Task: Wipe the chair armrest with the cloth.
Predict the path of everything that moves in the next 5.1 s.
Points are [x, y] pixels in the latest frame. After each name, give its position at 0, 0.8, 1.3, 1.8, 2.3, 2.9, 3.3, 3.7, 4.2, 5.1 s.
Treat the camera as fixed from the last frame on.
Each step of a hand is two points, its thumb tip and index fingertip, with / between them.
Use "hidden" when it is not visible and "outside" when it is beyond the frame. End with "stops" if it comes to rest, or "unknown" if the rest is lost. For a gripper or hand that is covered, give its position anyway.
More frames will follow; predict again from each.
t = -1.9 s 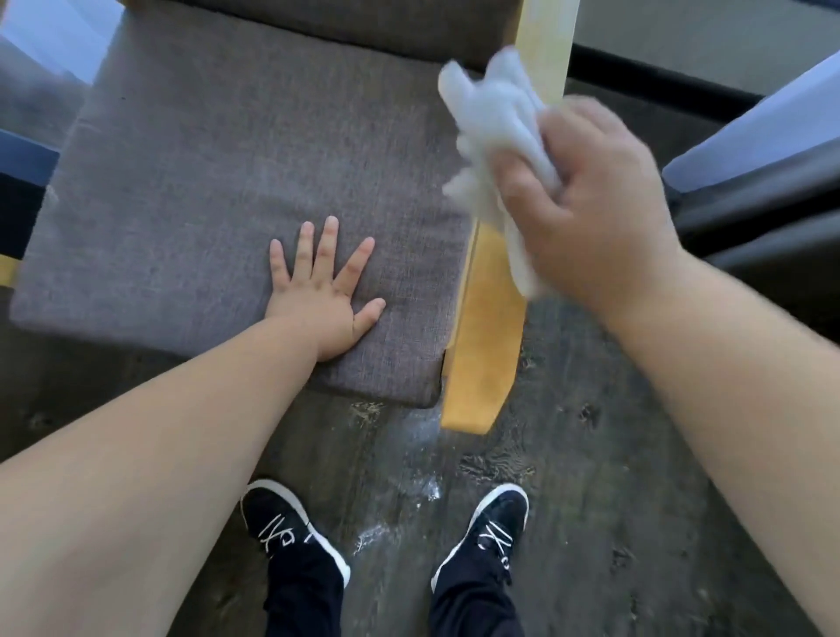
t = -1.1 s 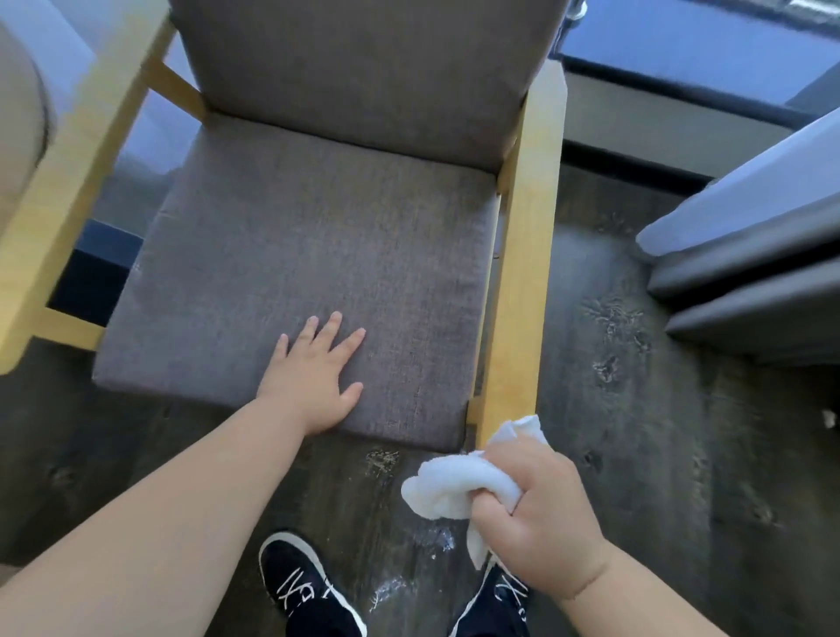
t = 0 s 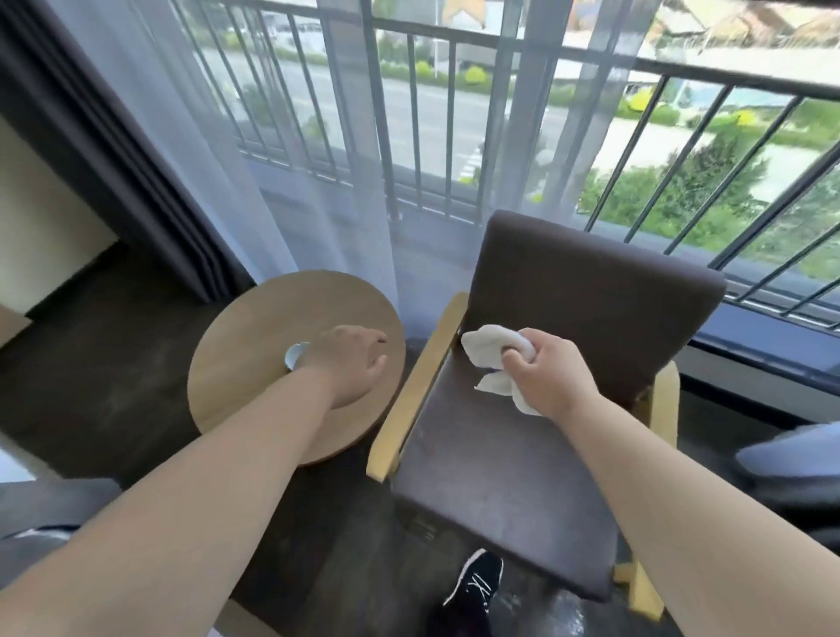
white cleaning cloth: [499, 356] [428, 341] [439, 309] [414, 368] [389, 406] [413, 360] [376, 438] [397, 370] [442, 315] [401, 386]
left hand: [383, 354]/[384, 335] [383, 365]/[384, 349] [374, 364]/[378, 342] [376, 362]/[379, 340] [377, 362]/[379, 340] [370, 362]/[373, 346] [349, 411]/[354, 387] [359, 394]/[363, 373] [379, 359]/[376, 337] [361, 393]/[363, 372]
right hand: [513, 355]/[506, 360] [438, 341]/[431, 344] [438, 315]/[443, 318] [412, 389]/[410, 376] [394, 411]/[392, 402] [407, 375]/[412, 350] [379, 450]/[372, 441] [412, 378]/[401, 361] [436, 329]/[441, 308] [398, 415]/[396, 388]

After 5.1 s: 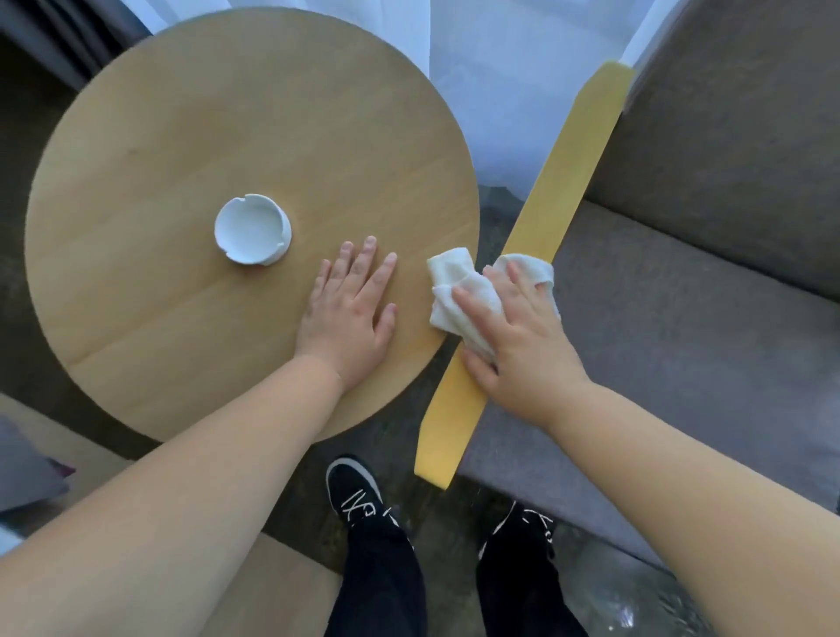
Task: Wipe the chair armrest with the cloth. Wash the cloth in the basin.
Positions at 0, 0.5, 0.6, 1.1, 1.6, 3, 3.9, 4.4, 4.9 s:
white cleaning cloth: [475, 294] [388, 500] [398, 475] hidden hidden hidden hidden hidden hidden
left hand: [388, 306]/[388, 258] [349, 404]/[357, 380] [336, 375]/[340, 378] unknown
right hand: [470, 354]/[464, 299] [417, 523]/[384, 489] [433, 499]/[381, 439] unknown

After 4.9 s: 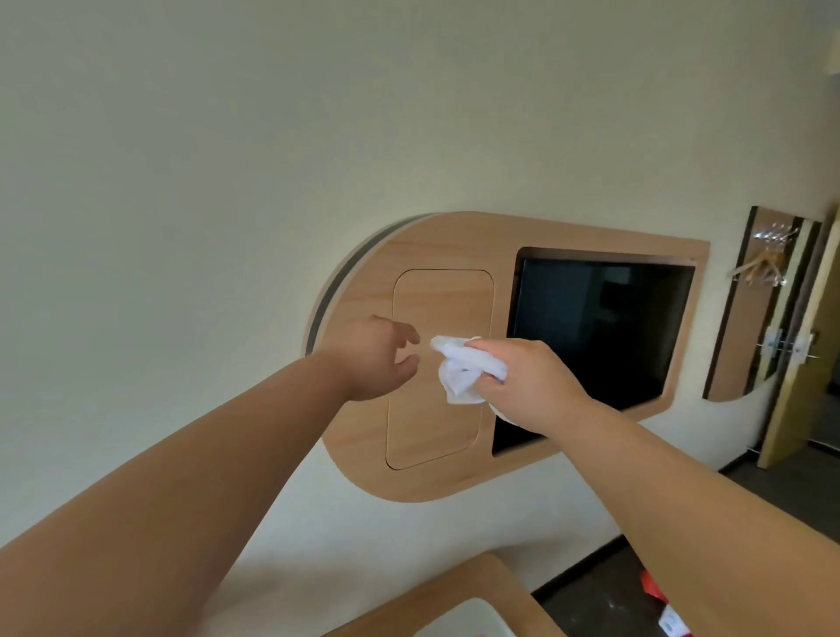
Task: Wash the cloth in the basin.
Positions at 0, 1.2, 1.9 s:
white cleaning cloth: [466, 368] [383, 499] outside
left hand: [418, 354]/[418, 337] [354, 514]/[343, 493] outside
right hand: [490, 374]/[472, 378] [404, 501]/[379, 497] outside

